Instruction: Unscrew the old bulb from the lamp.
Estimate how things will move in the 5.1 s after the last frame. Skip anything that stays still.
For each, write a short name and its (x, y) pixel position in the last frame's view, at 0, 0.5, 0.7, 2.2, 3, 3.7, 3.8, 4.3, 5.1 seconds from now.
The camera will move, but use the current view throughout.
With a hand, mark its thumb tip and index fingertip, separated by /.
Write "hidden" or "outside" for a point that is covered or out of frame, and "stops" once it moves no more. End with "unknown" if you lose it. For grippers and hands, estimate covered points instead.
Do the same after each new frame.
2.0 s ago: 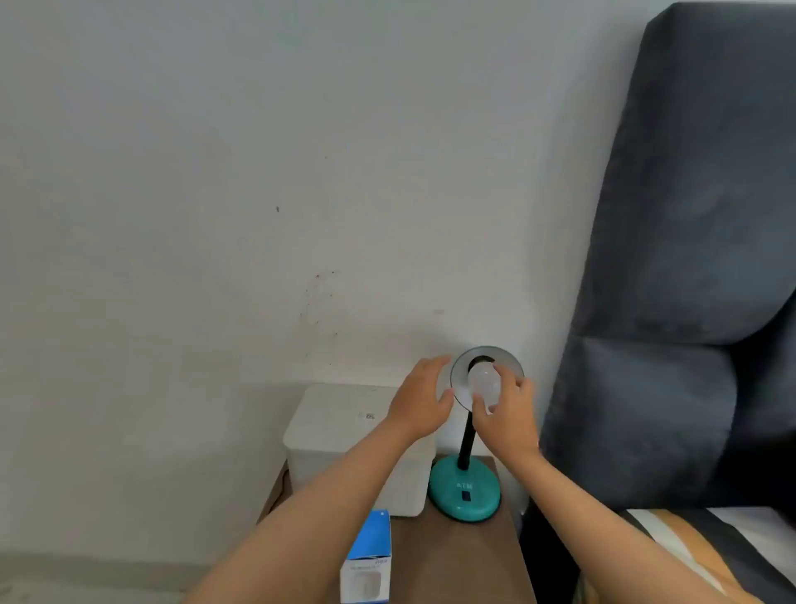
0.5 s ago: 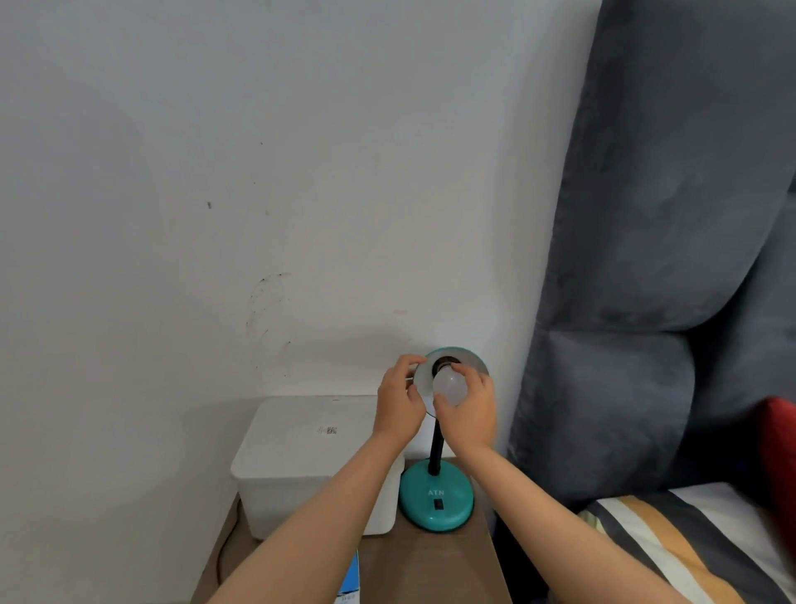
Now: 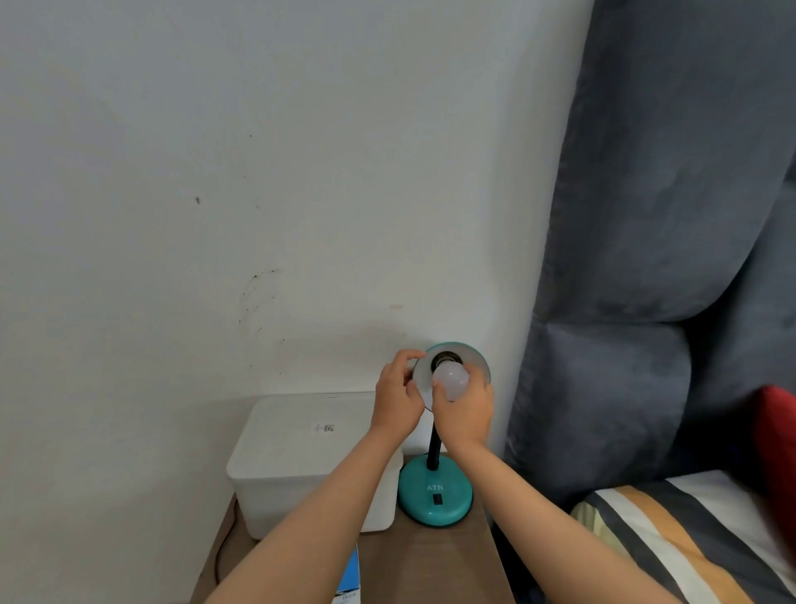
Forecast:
right hand: (438, 379)/(465, 361) (444, 378)/(484, 363) (442, 384)/(464, 360) (441, 386)/(469, 362) (446, 380)/(463, 358) (439, 386)/(455, 356) (439, 378)/(456, 356) (443, 384)/(466, 361) (442, 379)/(466, 362)

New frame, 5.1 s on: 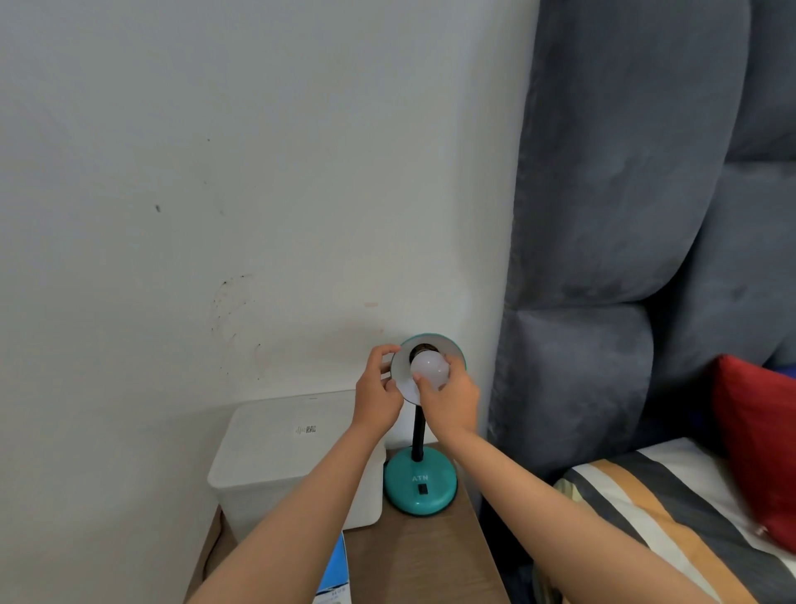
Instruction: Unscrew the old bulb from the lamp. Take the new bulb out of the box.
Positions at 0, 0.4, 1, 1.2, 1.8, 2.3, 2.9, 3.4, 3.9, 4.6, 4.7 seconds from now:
white light bulb: (429, 367) (429, 370) (427, 373) (429, 370) (428, 371) (428, 371) (428, 370) (435, 491) (374, 597) hidden hidden
left hand: (390, 382)/(399, 351) (391, 381)/(400, 351) (389, 380)/(400, 351) (388, 384)/(399, 352) (387, 385)/(401, 352) (387, 386)/(399, 353) (388, 386)/(401, 352) (366, 495)/(357, 453) (318, 587)/(267, 560) (319, 592)/(297, 561) (320, 593)/(297, 560)
right hand: (418, 372)/(440, 353) (423, 381)/(439, 351) (423, 370)/(439, 355) (416, 374)/(448, 352) (412, 373)/(435, 352) (418, 377)/(448, 358) (410, 379)/(437, 353) (415, 501)/(444, 469) outside/(389, 574) (339, 578)/(344, 554) (338, 580)/(343, 556)

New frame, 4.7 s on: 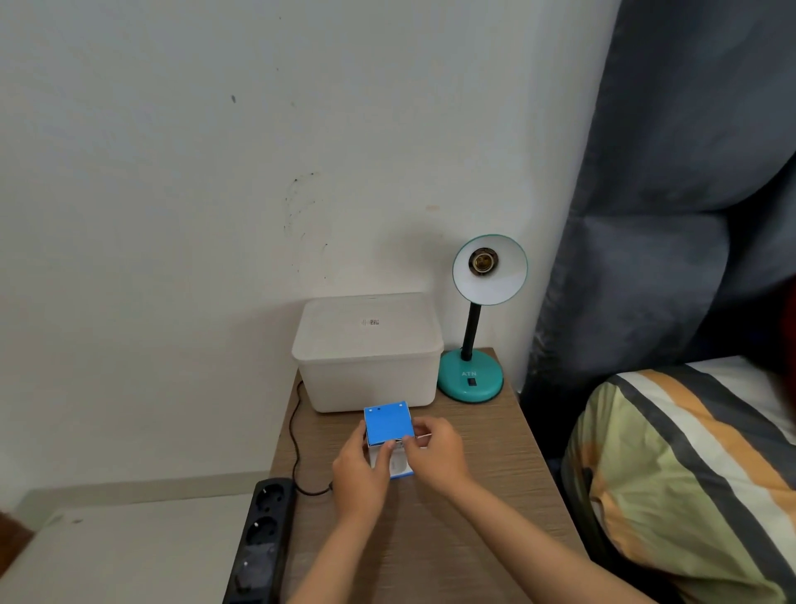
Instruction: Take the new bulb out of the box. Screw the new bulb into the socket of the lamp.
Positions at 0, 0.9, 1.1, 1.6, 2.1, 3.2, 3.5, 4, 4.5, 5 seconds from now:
white light bulb: hidden (385, 425) (385, 425) (383, 424) (404, 397) (433, 453) (460, 410) (523, 292) (494, 272) (493, 268)
blue and white bulb carton: (389, 438) (388, 440) (388, 438) (388, 442) (391, 440) (392, 439) (394, 437) (407, 426) stops
left hand: (392, 441)/(371, 418) (394, 440)/(370, 396) (396, 441)/(368, 391) (383, 460)/(366, 396) (384, 454)/(366, 394) (389, 447)/(377, 407) (393, 437)/(372, 397) (459, 326)/(442, 292) (463, 279)/(458, 242) (454, 284)/(460, 244)
right hand: (406, 434)/(409, 419) (406, 436)/(407, 397) (400, 421)/(404, 394) (377, 434)/(389, 401) (396, 395)/(406, 370) (397, 428)/(405, 418) (452, 415)/(454, 390) (506, 302)/(525, 272) (482, 287)/(499, 255) (488, 284)/(498, 250)

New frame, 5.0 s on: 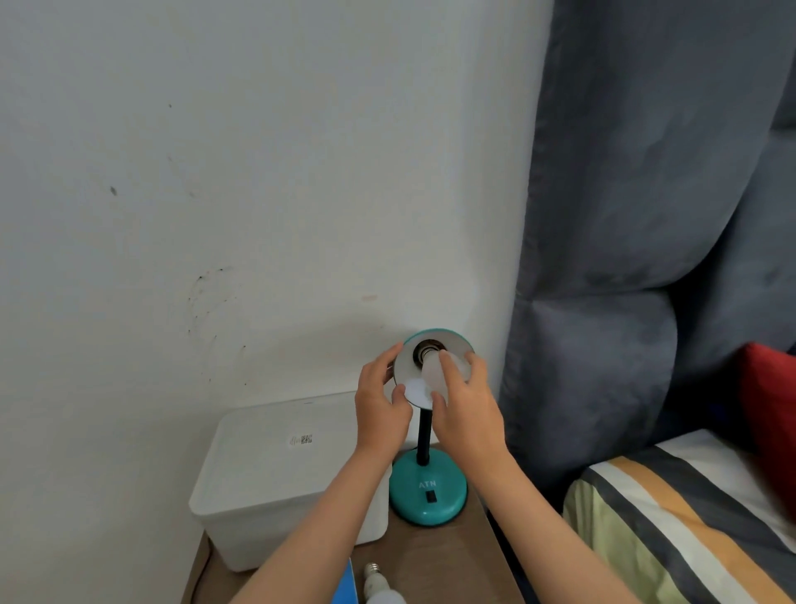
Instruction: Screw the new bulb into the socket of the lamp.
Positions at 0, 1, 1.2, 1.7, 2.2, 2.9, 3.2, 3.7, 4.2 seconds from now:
right hand: (436, 391)/(444, 349) (421, 393)/(434, 360) (428, 383)/(455, 363) (421, 389)/(440, 359) (424, 389)/(438, 364) (421, 391)/(440, 364) (428, 381)/(457, 362) (430, 379)/(458, 365) (425, 390)/(439, 360)

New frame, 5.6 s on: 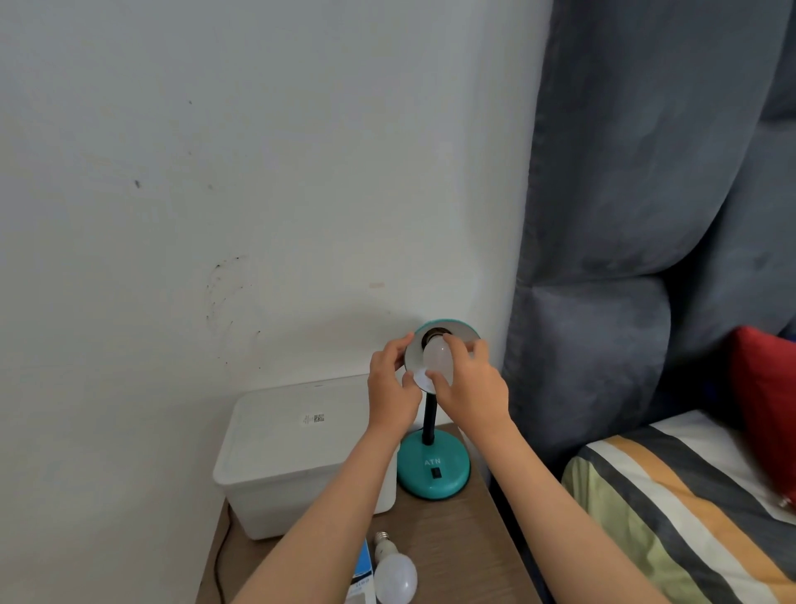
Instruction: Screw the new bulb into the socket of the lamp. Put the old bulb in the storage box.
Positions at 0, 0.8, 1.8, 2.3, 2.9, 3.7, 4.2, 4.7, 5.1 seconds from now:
white storage box lid: (306, 426) (306, 426) (306, 425) (312, 425) (312, 416) (321, 476) outside outside outside
left hand: (407, 375)/(415, 336) (404, 375)/(413, 337) (305, 435)/(257, 407) (293, 462)/(232, 436) (293, 465)/(221, 432) (296, 593)/(186, 522) outside outside (275, 519)/(216, 498)
right hand: (431, 372)/(447, 339) (431, 375)/(444, 336) (353, 431)/(373, 394) (341, 427)/(375, 402) (341, 430)/(371, 402) (365, 502)/(398, 448) outside outside outside/(384, 547)

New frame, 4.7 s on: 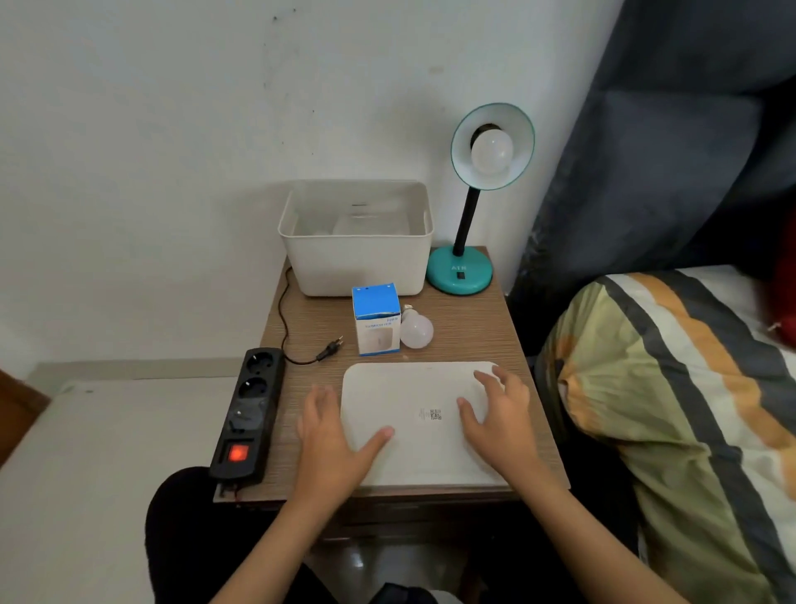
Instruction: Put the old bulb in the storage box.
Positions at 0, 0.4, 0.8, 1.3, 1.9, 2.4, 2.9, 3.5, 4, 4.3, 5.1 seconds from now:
white light bulb: (415, 329) (412, 329) (431, 309) (386, 198) (381, 202) (382, 204) (382, 204) (382, 204) hidden hidden hidden
white storage box lid: (427, 422) (431, 417) (431, 417) (431, 417) (431, 417) (431, 417) (430, 429) (416, 372) (363, 227) (361, 217) (364, 226)
left hand: (390, 424)/(329, 380) (330, 261)/(283, 241) (333, 230)/(280, 219) (331, 230)/(277, 218) (332, 231)/(279, 220) (328, 238)/(276, 227) (379, 429)/(346, 406) (349, 404)/(329, 370) (302, 237)/(285, 214) (310, 220)/(294, 204) (336, 215)/(307, 192)
right hand: (461, 403)/(477, 376) (407, 346)/(412, 307) (423, 322)/(432, 293) (380, 207)/(386, 181) (382, 210)/(394, 186) (398, 238)/(409, 216) (482, 427)/(497, 397) (471, 394)/(488, 358) (404, 232)/(422, 213) (396, 211)/(411, 198) (384, 207)/(402, 186)

